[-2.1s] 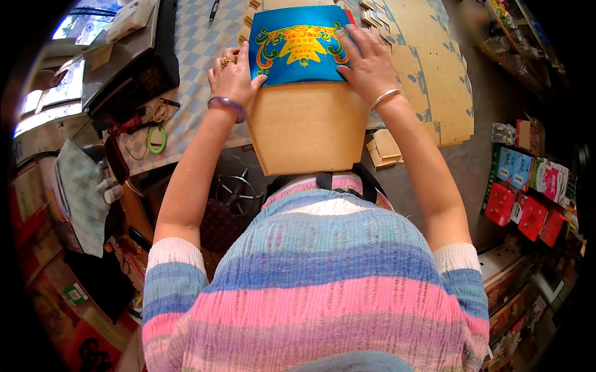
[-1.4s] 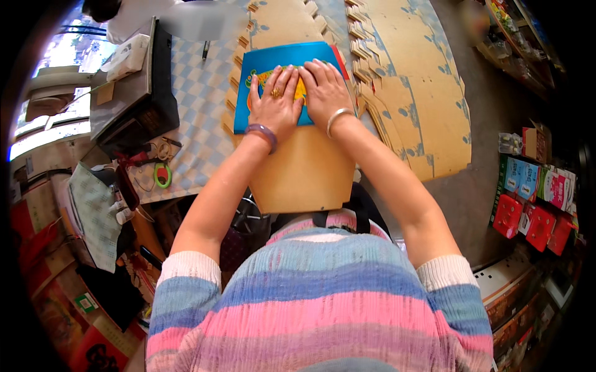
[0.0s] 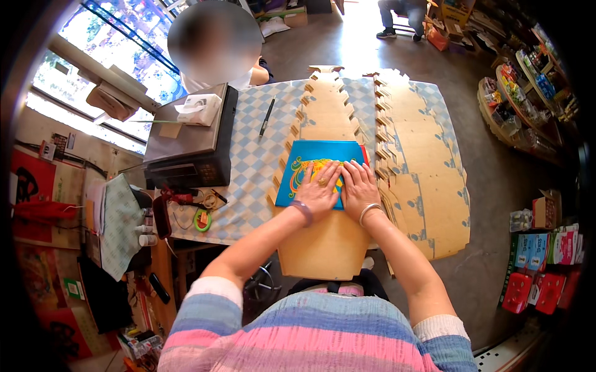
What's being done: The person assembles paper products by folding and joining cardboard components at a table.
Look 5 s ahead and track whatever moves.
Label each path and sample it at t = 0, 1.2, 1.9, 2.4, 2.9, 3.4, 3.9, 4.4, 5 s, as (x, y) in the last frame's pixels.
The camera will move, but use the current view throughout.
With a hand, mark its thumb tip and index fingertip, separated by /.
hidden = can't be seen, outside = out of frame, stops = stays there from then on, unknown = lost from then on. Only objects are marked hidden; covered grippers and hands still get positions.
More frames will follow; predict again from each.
fish-scale printed cardboard panel with blue end: (326, 149) (323, 146) (324, 145) (323, 139) (324, 143) (325, 146) (322, 139) (320, 147) (309, 179)
left hand: (333, 192)/(335, 167) (313, 196)/(314, 169) (314, 198)/(314, 170) (316, 194)/(309, 164) (315, 196)/(321, 174) (310, 198)/(315, 176) (290, 180)/(281, 155) (279, 186)/(275, 176) (270, 178)/(272, 169)
right hand: (344, 186)/(342, 167) (337, 185)/(338, 166) (332, 193)/(331, 171) (333, 190)/(346, 162) (333, 190)/(345, 163) (333, 193)/(346, 166) (356, 181)/(371, 158) (370, 185)/(373, 183) (304, 268)/(301, 265)

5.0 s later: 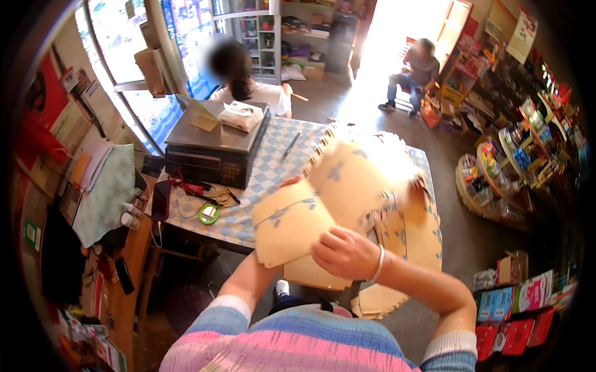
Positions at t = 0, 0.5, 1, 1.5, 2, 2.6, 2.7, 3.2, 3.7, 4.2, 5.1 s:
fish-scale printed cardboard panel with blue end: (331, 195) (357, 213) (355, 216) (353, 216) (358, 214) (369, 214) (372, 214) (371, 213) (365, 213) stops
left hand: (288, 194)/(290, 188) (280, 192)/(280, 186) (299, 245)/(304, 240) (300, 242)/(304, 239) (300, 236)/(291, 225) (324, 232)/(330, 214) (324, 230)/(327, 213) (317, 227)/(325, 214) (317, 228)/(324, 214) (318, 230)/(322, 217) (313, 240)/(312, 235)
right hand: (325, 258)/(323, 254) (332, 251)/(333, 249) (333, 250)/(330, 249) (331, 249)/(331, 248) (333, 246)/(341, 240) (327, 237)/(330, 232) (325, 227)/(327, 218) (315, 230)/(318, 215) (316, 233)/(318, 217) (318, 231)/(320, 216) (328, 238)/(325, 239)

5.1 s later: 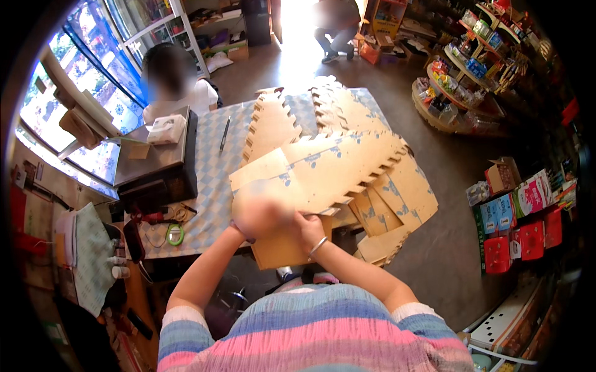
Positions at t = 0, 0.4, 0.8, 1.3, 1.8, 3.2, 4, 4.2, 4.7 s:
fish-scale printed cardboard panel with blue end: (317, 175) (304, 171) (303, 173) (299, 172) (298, 173) (516, 177) (472, 256) (459, 262) (450, 274)
left hand: (278, 217)/(275, 213) (285, 219)/(282, 217) (274, 203)/(269, 200) (273, 204)/(267, 201) (256, 210)/(255, 209) (324, 204)/(327, 185) (387, 194)/(396, 179) (390, 193)/(397, 178) (404, 201)/(412, 192)
right hand: (292, 210)/(290, 212) (294, 200)/(295, 202) (297, 203)/(295, 205) (303, 202)/(299, 205) (308, 202)/(307, 205) (540, 205)/(541, 194) (489, 278)/(489, 270) (477, 278)/(477, 272) (465, 287)/(463, 282)

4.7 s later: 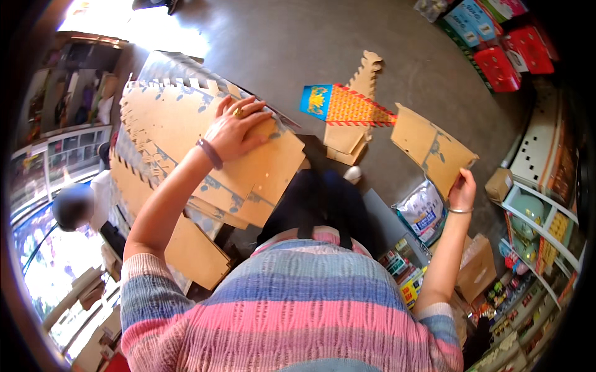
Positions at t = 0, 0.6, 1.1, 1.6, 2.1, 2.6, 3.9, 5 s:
fish-scale printed cardboard panel with blue end: (431, 149) (425, 149) (440, 140) (431, 125) (403, 89) (343, 114) (360, 117) (360, 117)
fish-scale printed cardboard panel with blue end: (345, 105) (345, 105) (340, 108) (344, 110) (322, 35) (331, 70) (344, 113) (365, 102)
left hand: (260, 138)/(266, 112) (320, 91)/(329, 76) (311, 93)/(312, 78) (319, 90)/(321, 84) (305, 25)/(302, 21) (340, 85)/(350, 76) (354, 145)/(357, 133) (376, 158)/(383, 134)
right hand: (460, 166)/(455, 159) (446, 174)/(443, 163) (450, 175)/(451, 175) (450, 156)/(450, 157) (441, 86)/(439, 81) (350, 137)/(349, 139) (355, 147)/(359, 146) (397, 130)/(394, 125)

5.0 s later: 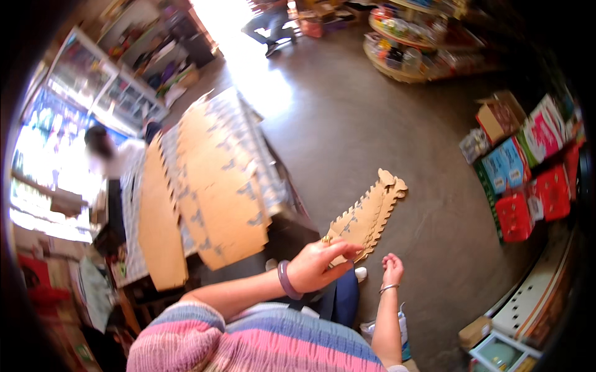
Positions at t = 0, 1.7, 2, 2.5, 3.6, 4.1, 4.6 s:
fish-scale printed cardboard panel with blue end: (158, 219) (152, 227) (152, 229) (148, 231) (135, 233) (133, 220) (134, 206)
left hand: (347, 266)/(360, 250) (170, 251)/(159, 235) (171, 251)/(160, 234) (169, 250)/(160, 234) (152, 247)/(152, 241) (153, 243)/(152, 239) (160, 233)/(151, 218)
right hand: (387, 259)/(387, 254) (208, 210)/(211, 201) (210, 207)/(212, 198) (198, 205)/(206, 203) (190, 230)/(184, 226) (190, 230)/(190, 225) (190, 220)/(187, 198)

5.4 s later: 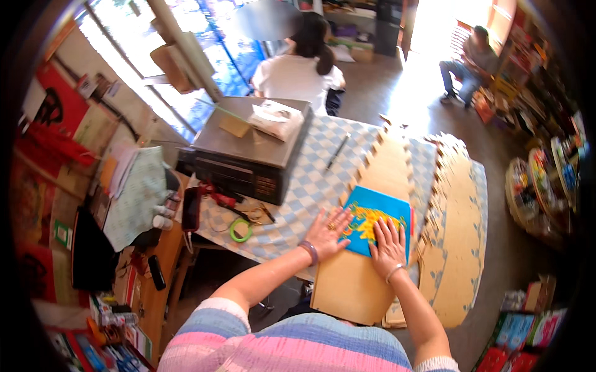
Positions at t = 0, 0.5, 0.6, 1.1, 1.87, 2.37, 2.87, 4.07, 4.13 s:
fish-scale printed cardboard panel with blue end: (382, 195) (383, 195) (385, 194) (341, 190) (406, 248) (406, 248) (408, 242) (412, 249) (414, 242)
left hand: (346, 239)/(348, 214) (341, 234)/(342, 211) (337, 236)/(338, 214) (305, 204)/(300, 198) (348, 258)/(352, 249) (348, 268)/(352, 265) (359, 264)/(366, 250) (364, 257)/(380, 247) (363, 261)/(379, 250)
right hand: (370, 244)/(376, 223) (408, 236)/(423, 220) (412, 239)/(426, 226) (373, 227)/(363, 222) (378, 282)/(379, 279) (377, 280)/(375, 279) (379, 272)/(396, 260) (372, 264)/(385, 255) (369, 267)/(382, 257)

